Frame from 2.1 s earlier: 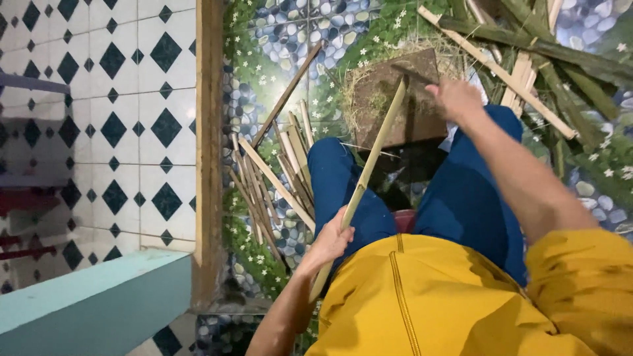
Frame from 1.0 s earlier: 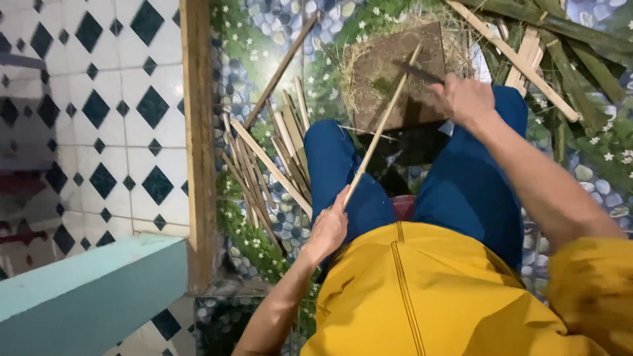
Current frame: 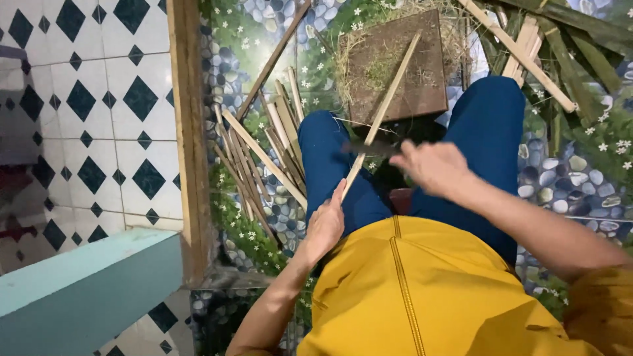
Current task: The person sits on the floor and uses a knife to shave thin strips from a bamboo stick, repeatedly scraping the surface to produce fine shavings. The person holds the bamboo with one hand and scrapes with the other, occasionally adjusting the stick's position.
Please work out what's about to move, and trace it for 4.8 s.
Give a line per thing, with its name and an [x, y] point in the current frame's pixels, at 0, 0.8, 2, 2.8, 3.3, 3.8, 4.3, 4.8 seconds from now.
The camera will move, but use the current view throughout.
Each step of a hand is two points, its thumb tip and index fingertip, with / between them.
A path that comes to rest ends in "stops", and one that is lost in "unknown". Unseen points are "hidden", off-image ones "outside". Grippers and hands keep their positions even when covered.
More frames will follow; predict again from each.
dark-bladed knife: [382, 150] [403, 84] hidden hidden [385, 130] [407, 84] [427, 38] [405, 59]
right hand: [393, 162]/[412, 160] [412, 96]/[431, 91] [546, 268]/[501, 261] [444, 125]/[430, 118] [399, 144]/[413, 138] [416, 100]/[434, 99] [431, 52]/[444, 55] [413, 73]/[430, 67]

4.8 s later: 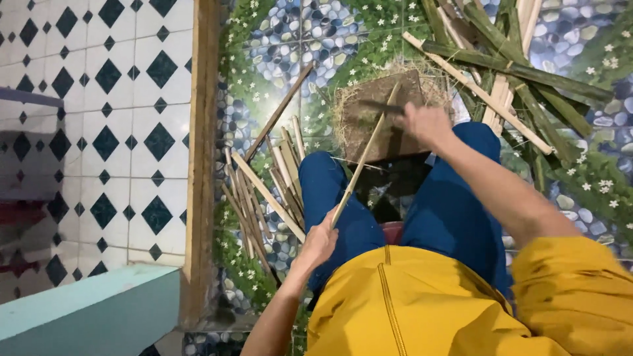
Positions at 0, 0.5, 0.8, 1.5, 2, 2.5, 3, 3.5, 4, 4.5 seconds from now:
dark-bladed knife: [392, 109] [380, 155] [369, 182] [410, 110] [361, 189] [359, 177] [397, 120] [411, 83] [397, 155] [379, 142]
left hand: [334, 231]/[340, 204] [325, 229]/[332, 199] [328, 228]/[334, 197] [326, 227]/[332, 197] [329, 225]/[335, 196] [329, 224]/[334, 196] [327, 223]/[333, 197] [331, 219]/[332, 201] [336, 209]/[339, 197] [336, 213]/[343, 203]
right hand: [399, 120]/[414, 116] [390, 166]/[405, 163] [382, 191]/[394, 184] [414, 124]/[427, 125] [375, 198]/[382, 188] [372, 187]/[384, 180] [398, 130]/[411, 132] [412, 96]/[425, 103] [399, 163]/[410, 165] [387, 153]/[399, 149]

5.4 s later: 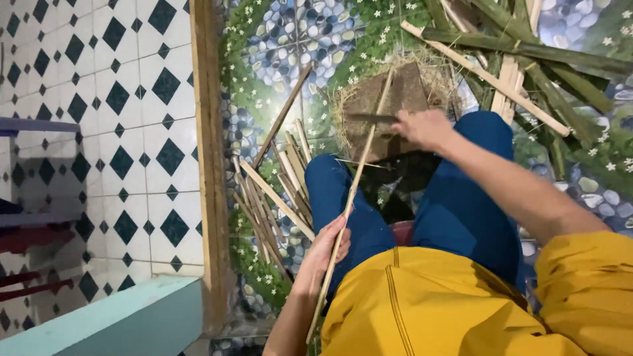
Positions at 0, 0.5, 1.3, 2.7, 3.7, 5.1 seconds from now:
long pale bamboo strip: [354, 188] [354, 184] [354, 189] [354, 190] [381, 179] [374, 172]
dark-bladed knife: [382, 119] [375, 165] [408, 87] [365, 170] [400, 147] [408, 131]
left hand: [346, 218]/[352, 207] [342, 210]/[360, 208] [344, 213]/[361, 217] [344, 220]/[353, 227] [374, 195]/[385, 203] [367, 187]/[377, 181]
right hand: [395, 129]/[405, 121] [389, 173]/[395, 162] [409, 97]/[425, 104] [378, 179]/[386, 168] [379, 165]/[387, 158] [410, 145]/[426, 143]

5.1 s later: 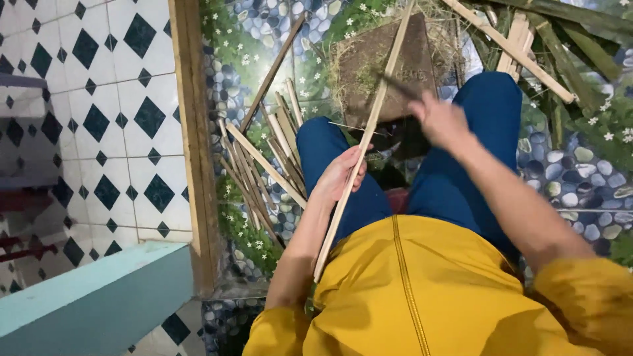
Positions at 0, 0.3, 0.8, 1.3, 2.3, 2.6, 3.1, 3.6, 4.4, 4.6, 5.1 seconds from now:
long pale bamboo strip: [368, 136] [362, 142] [354, 168] [356, 164] [356, 159] [355, 162] [356, 156] [351, 154] [358, 151] stops
dark-bladed knife: [407, 92] [379, 118] [412, 57] [393, 93] [394, 74] [420, 42] [380, 131] [366, 139] [371, 127] [380, 118] [382, 122]
left hand: [360, 151]/[371, 146] [354, 160]/[365, 153] [346, 188]/[360, 179] [350, 184]/[358, 177] [351, 182]/[356, 167] [349, 186]/[361, 170] [359, 155]/[361, 159] [347, 156]/[359, 162] [356, 164]/[359, 159] [359, 165]/[359, 158] [361, 167]/[359, 157]
right hand: [408, 107]/[424, 106] [382, 129]/[398, 124] [414, 65]/[431, 71] [396, 105]/[414, 108] [401, 84]/[418, 86] [425, 54]/[431, 64] [396, 144]/[399, 140] [378, 148]/[389, 141] [381, 136]/[400, 134] [387, 129]/[403, 128] [393, 133]/[411, 131]

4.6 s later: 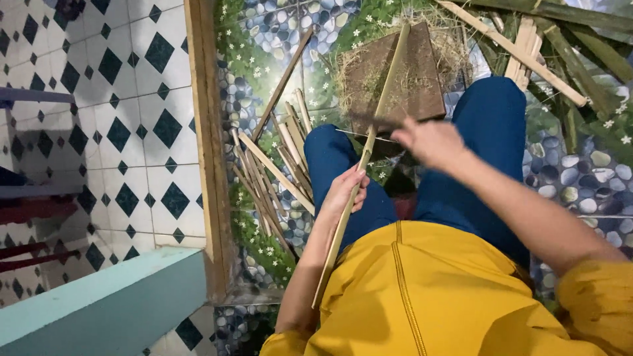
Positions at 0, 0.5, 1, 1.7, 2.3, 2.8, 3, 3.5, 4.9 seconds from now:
long pale bamboo strip: [366, 156] [366, 157] [368, 156] [370, 157] [371, 158] [367, 159] [367, 158] [365, 162] [311, 36]
dark-bladed knife: [384, 124] [386, 128] [381, 147] [378, 157] [399, 127] [383, 135] [405, 76] [420, 51] [392, 89]
left hand: [365, 170]/[365, 163] [366, 172]/[365, 162] [368, 173]/[366, 162] [372, 176]/[365, 166] [373, 177]/[367, 165] [366, 173]/[367, 165] [366, 175]/[365, 165] [365, 175]/[365, 164] [326, 77]/[302, 51]
right hand: [391, 135]/[407, 133] [397, 138]/[415, 136] [392, 160]/[408, 159] [394, 165]/[410, 161] [411, 139]/[431, 137] [393, 143]/[411, 145] [409, 89]/[426, 92] [423, 66]/[434, 71] [389, 113]/[395, 131]

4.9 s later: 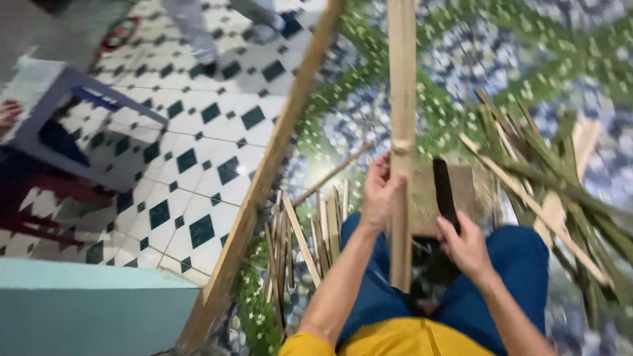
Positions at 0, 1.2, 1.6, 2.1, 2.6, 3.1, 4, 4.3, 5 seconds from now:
long pale bamboo strip: [403, 146] [357, 175] [355, 182] [339, 192] [354, 213] [349, 214] [342, 215] [337, 215] [335, 218]
dark-bladed knife: [446, 202] [445, 203] [442, 206] [430, 209] [411, 213] [409, 218] [353, 222] [387, 217] [418, 208]
left hand: [404, 174]/[391, 153] [381, 166]/[388, 158] [378, 168]/[385, 161] [347, 183]/[343, 180] [359, 210]/[357, 207] [350, 215]/[348, 211] [341, 212]/[336, 210] [332, 210]/[331, 215] [332, 220]/[329, 216]
right hand: [439, 218]/[440, 234] [432, 223]/[431, 224] [426, 227]/[427, 226] [427, 231]/[421, 230] [414, 231]/[417, 229] [405, 237]/[411, 238] [380, 247]/[378, 234] [393, 235]/[398, 230] [422, 236]/[419, 230]

